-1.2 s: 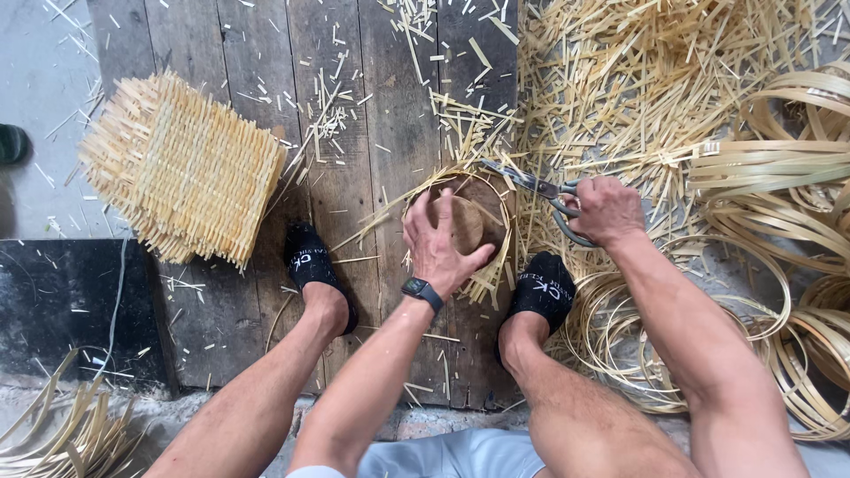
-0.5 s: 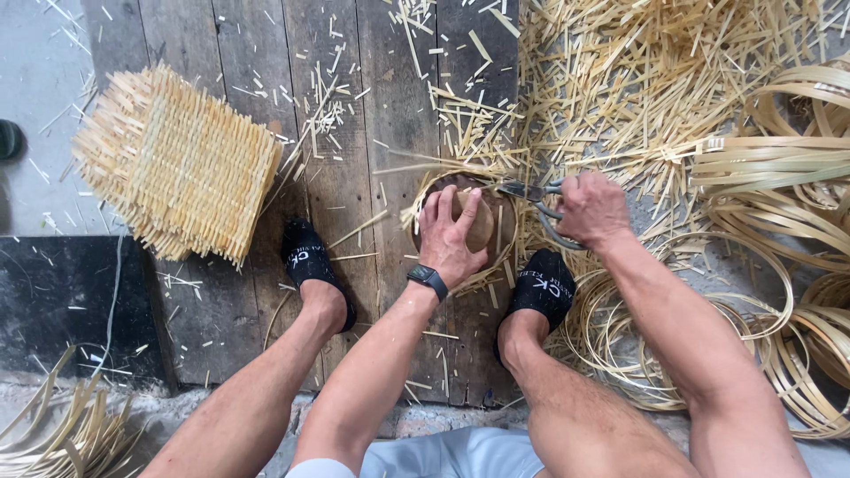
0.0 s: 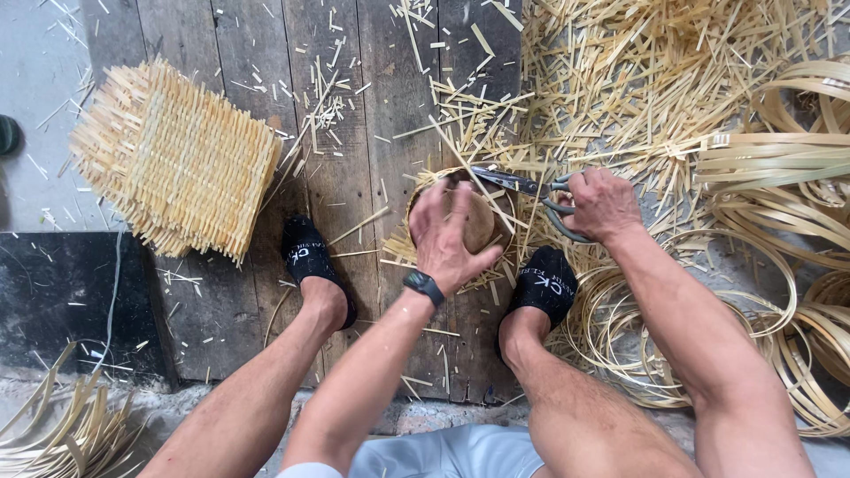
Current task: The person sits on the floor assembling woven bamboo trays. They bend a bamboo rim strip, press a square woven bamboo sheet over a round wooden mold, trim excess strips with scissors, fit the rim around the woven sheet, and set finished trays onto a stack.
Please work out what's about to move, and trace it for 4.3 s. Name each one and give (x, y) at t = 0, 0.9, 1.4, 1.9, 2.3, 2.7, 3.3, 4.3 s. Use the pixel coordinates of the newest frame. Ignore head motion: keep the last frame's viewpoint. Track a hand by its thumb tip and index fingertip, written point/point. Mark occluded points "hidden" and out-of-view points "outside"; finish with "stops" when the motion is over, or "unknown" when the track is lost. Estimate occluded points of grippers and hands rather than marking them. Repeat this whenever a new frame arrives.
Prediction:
metal scissors: (539, 189) (522, 186) (522, 184) (520, 190) (521, 193) (601, 146) stops
round wooden mold: (465, 220) (459, 219) (464, 219) (460, 223) (463, 231) (454, 233) (473, 240) (469, 217)
round woven bamboo tray: (462, 223) (459, 221) (464, 222) (459, 225) (460, 232) (456, 232) (473, 237) (470, 218)
left hand: (489, 253)/(465, 183) (468, 263)/(482, 193) (485, 252)/(473, 185) (477, 256)/(470, 195) (464, 271)/(487, 216) (430, 184)/(411, 176) (473, 179)/(468, 178) (447, 250)/(452, 246)
right hand: (556, 198)/(573, 185) (542, 203)/(575, 182) (541, 205)/(570, 179) (550, 192)/(564, 189) (552, 191)/(566, 188) (580, 196)/(629, 156) (511, 219)/(518, 216) (513, 242)/(512, 246)

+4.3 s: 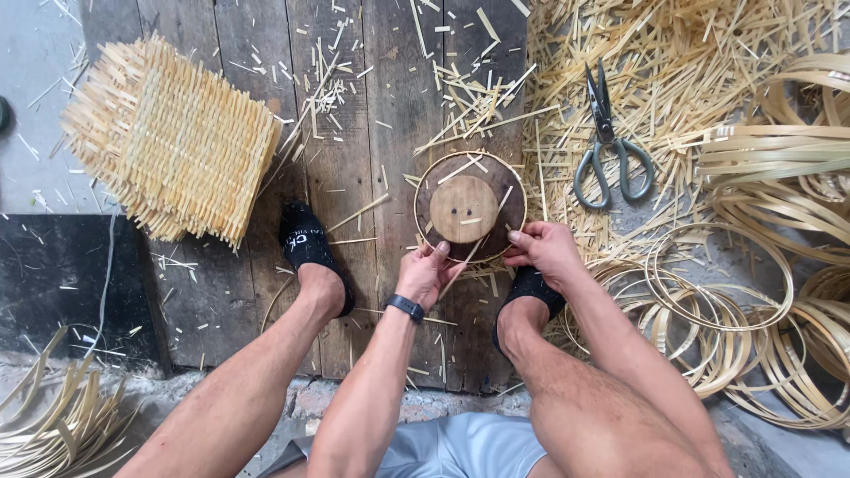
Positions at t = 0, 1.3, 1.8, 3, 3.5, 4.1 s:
round wooden mold: (469, 207) (551, 209) (494, 201) hidden hidden hidden
round woven bamboo tray: (470, 208) (412, 196) hidden hidden hidden hidden
square woven bamboo sheet: (202, 146) (202, 146) (202, 146) (450, 199) (455, 202) (437, 196)
left hand: (446, 240)/(451, 236) (377, 210)/(380, 205) (458, 183)/(453, 178) (450, 272)/(454, 251) (407, 204)/(398, 197) (355, 193)/(310, 164)
right hand: (512, 233)/(511, 238) (582, 227)/(564, 194) (547, 195)/(509, 194) (507, 204)/(511, 194) (510, 210)/(513, 200) (644, 278)/(667, 267)

